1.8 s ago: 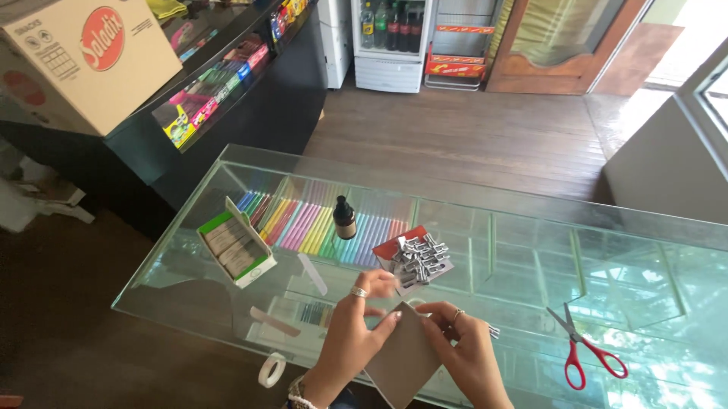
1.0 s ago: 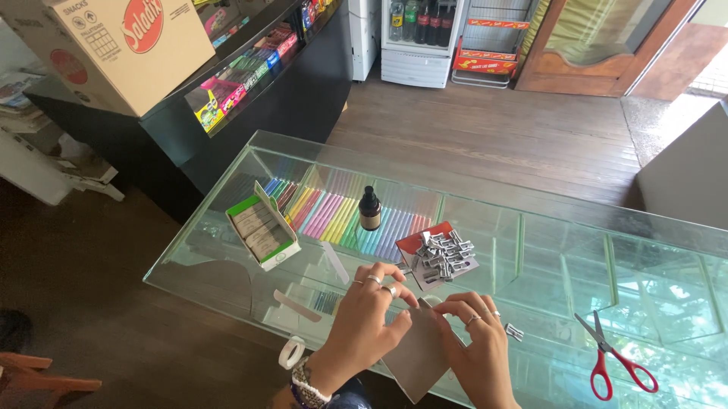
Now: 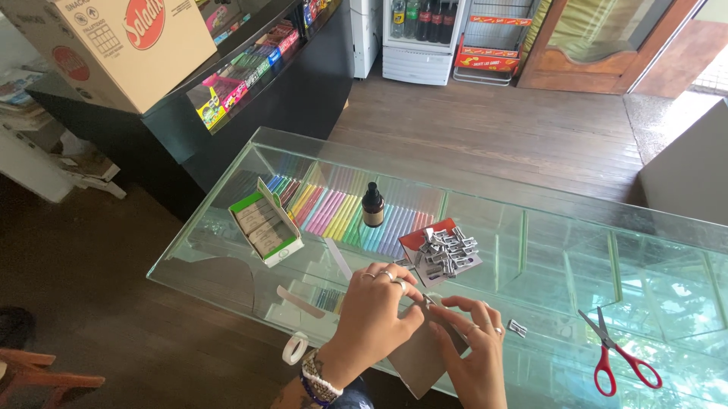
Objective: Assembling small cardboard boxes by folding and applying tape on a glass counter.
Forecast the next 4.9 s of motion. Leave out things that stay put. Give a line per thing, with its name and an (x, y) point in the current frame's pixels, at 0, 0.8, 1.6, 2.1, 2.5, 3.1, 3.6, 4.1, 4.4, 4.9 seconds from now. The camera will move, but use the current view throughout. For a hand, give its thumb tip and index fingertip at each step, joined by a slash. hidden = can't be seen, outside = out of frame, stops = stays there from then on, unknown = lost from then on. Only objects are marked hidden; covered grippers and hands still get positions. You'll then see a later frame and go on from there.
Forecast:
left hand: (416, 306)/(417, 305) (420, 304)/(418, 305) (417, 305)/(409, 303) (419, 291)/(437, 287) (423, 302)/(428, 302) (417, 299)/(420, 291) (421, 302)/(415, 290) (415, 300)/(421, 278) (424, 305)/(424, 278) (435, 299)/(421, 281)
right hand: (434, 325)/(429, 309) (446, 319)/(449, 296) (441, 309)/(442, 309) (449, 316)/(441, 313) (451, 312)/(444, 312) (431, 325)/(431, 310) (426, 334)/(431, 305) (435, 336)/(442, 300) (437, 335)/(442, 298) (429, 337)/(442, 298)

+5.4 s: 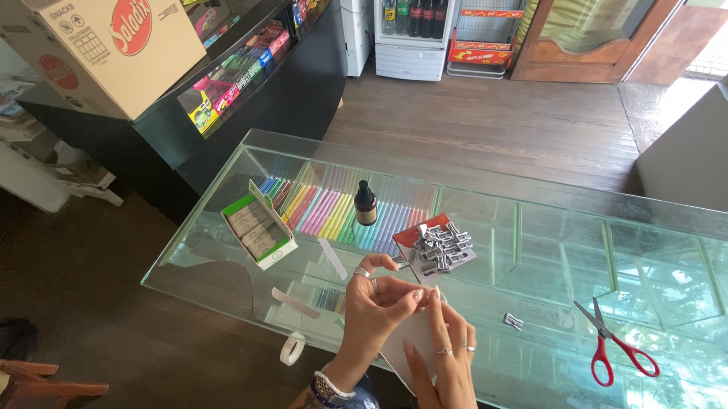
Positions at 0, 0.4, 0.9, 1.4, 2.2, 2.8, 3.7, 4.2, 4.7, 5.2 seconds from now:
left hand: (419, 291)/(398, 271) (411, 295)/(395, 267) (408, 310)/(403, 290) (407, 311)/(411, 292) (409, 304)/(412, 289) (406, 301)/(413, 288) (415, 301)/(418, 275) (420, 304)/(420, 267) (421, 306)/(420, 266) (432, 312)/(417, 272)
right hand: (409, 348)/(437, 294) (444, 331)/(448, 300) (437, 334)/(443, 310) (427, 324)/(436, 329) (428, 309)/(432, 315) (427, 307)/(432, 315) (423, 312)/(428, 315) (423, 315)/(427, 315) (430, 325)/(421, 317) (426, 329)/(420, 308)

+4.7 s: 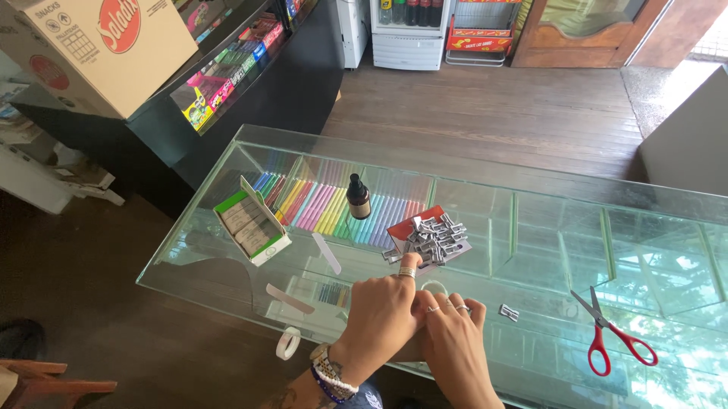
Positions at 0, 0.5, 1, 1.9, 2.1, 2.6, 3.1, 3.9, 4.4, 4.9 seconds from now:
small gray-brown cardboard box: (412, 347) (410, 343) (399, 337) (399, 334) (402, 336) (400, 330) (398, 335) stops
left hand: (417, 300)/(415, 260) (428, 306)/(412, 266) (402, 302)/(404, 269) (413, 292)/(409, 285) (414, 293)/(407, 296) (409, 291)/(405, 293) (398, 286)/(400, 292) (393, 290)/(395, 291) (393, 298)/(398, 295) (398, 294)/(395, 281)
right hand: (427, 319)/(418, 311) (423, 322)/(417, 301) (418, 318)/(423, 305) (416, 320)/(421, 305) (417, 320)/(419, 306) (420, 319)/(434, 305) (412, 293)/(414, 283) (414, 288)/(414, 289) stops

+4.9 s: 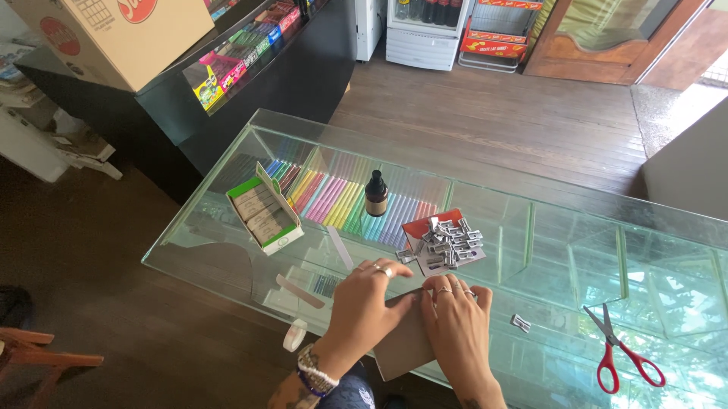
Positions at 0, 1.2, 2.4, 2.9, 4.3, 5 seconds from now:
small gray-brown cardboard box: (404, 337) (415, 349) (470, 379) (463, 350) (454, 334) (452, 337)
red-handled scissors: (615, 345) (615, 345) (615, 345) (611, 353) (617, 381) (528, 377)
left hand: (412, 296)/(409, 282) (426, 297)/(428, 275) (487, 388)/(509, 373) (440, 339)/(487, 332) (465, 343)/(499, 312) (473, 365)/(502, 317)
right hand: (426, 291)/(427, 293) (437, 302)/(440, 307) (489, 349)/(488, 345) (614, 372)/(649, 353) (628, 372)/(615, 347) unknown

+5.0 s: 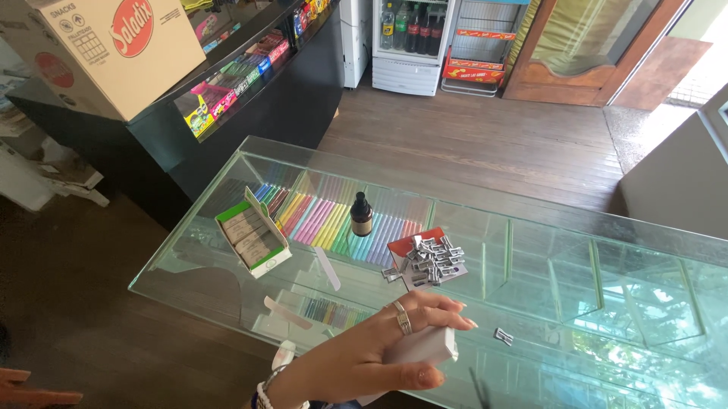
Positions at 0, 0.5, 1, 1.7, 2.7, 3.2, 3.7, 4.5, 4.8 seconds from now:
small gray-brown cardboard box: (421, 350) (422, 360) (420, 360) (430, 400) hidden hidden (450, 397) (430, 364) (424, 367)
red-handled scissors: (514, 394) (468, 394) (476, 395) (504, 397) (524, 394) (533, 393) (534, 400) (615, 381) (590, 372)
left hand: (437, 374)/(469, 329) (438, 387)/(473, 338) (432, 379)/(469, 339) outside/(473, 400) unknown

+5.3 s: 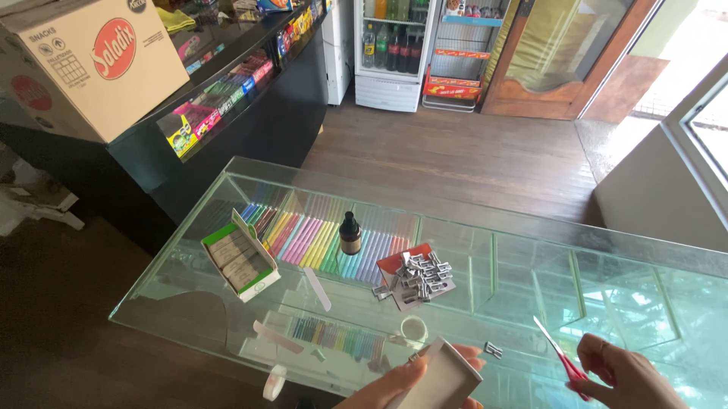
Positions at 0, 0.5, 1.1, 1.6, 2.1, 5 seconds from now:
small gray-brown cardboard box: (440, 378) (442, 382) (444, 381) (428, 373) (430, 380) (397, 372)
left hand: (416, 348)/(479, 357) (469, 347)/(469, 332) (443, 358)/(443, 326) (422, 329)/(426, 320) (412, 337)/(425, 325) (268, 401)/(266, 383)
right hand: (569, 391)/(594, 376) (461, 347)/(457, 335) (472, 340)/(464, 354) (458, 369)/(479, 400) (457, 358)/(441, 332) unknown

